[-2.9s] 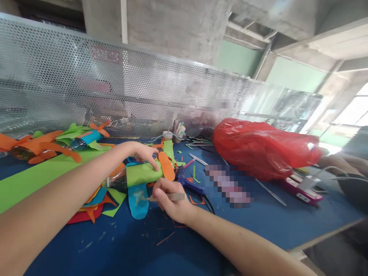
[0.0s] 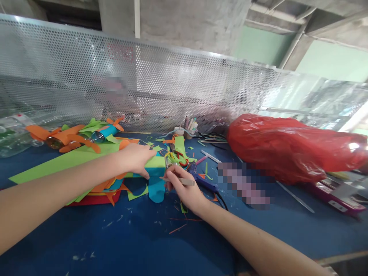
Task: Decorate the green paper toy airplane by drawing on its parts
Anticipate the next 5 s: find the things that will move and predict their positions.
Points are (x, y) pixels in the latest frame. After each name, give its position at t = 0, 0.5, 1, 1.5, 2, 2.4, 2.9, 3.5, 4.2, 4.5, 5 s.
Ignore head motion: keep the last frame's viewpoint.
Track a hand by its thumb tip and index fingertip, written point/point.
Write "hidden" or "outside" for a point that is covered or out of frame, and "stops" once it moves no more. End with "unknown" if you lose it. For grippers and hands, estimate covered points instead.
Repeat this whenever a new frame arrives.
gray marker pen: (179, 181) (175, 183) (173, 182) (170, 182) (170, 182) (169, 183) (176, 179) (172, 187) (170, 183) (171, 182) (176, 182)
left hand: (147, 177)/(152, 159) (148, 192)/(155, 183) (152, 206)/(156, 193) (151, 209)/(156, 194) (151, 208)/(157, 198) stops
right hand: (165, 171)/(168, 180) (162, 179)/(166, 180) (164, 177)/(167, 180) (159, 178)/(167, 181) (160, 179)/(166, 182) (160, 181)/(165, 183) (167, 177)/(172, 180) (163, 184)/(167, 187) (161, 180)/(166, 181) (160, 179)/(166, 181) (166, 182)/(172, 183)

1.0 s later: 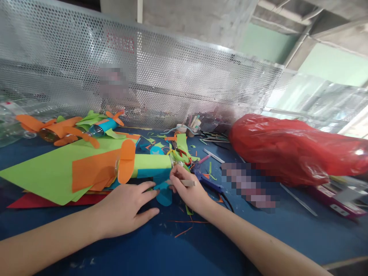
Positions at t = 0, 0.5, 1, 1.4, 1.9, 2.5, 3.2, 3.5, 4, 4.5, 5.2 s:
right hand: (169, 177)/(173, 180) (164, 178)/(172, 181) (165, 179)/(171, 182) (164, 181)/(170, 183) (173, 177)/(178, 180) (168, 185)/(173, 188) (166, 180)/(172, 182) (165, 179)/(171, 181) (172, 183)/(177, 183) (171, 184)/(177, 185) (164, 181)/(169, 183)

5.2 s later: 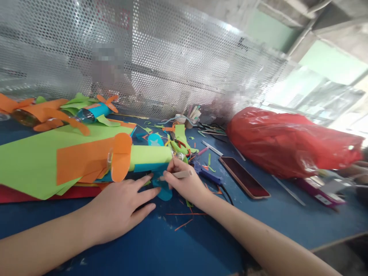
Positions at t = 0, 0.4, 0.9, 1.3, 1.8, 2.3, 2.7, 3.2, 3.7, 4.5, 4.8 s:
gray marker pen: (176, 176) (201, 185) (195, 186) (184, 172) (178, 176) (180, 174) stops
right hand: (164, 173)/(170, 174) (182, 174)/(188, 181) (179, 180)/(183, 184) (172, 166)/(178, 170) (164, 171)/(173, 174) (167, 168)/(176, 172) stops

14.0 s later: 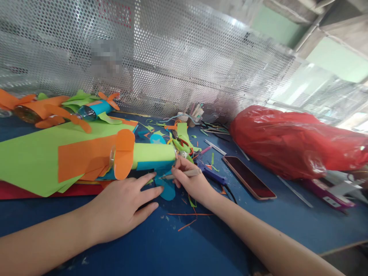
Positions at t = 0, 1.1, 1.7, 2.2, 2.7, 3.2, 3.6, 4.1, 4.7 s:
gray marker pen: (182, 175) (182, 174) (182, 174) (182, 174) (182, 175) (182, 175) (182, 175) (182, 175) (191, 168)
right hand: (170, 169)/(177, 172) (169, 168)/(178, 172) (170, 169)/(178, 172) (170, 168)/(178, 172) (170, 170)/(178, 173) (170, 169)/(177, 173) (171, 169)/(178, 173) (170, 169)/(178, 172) (180, 159)/(183, 166)

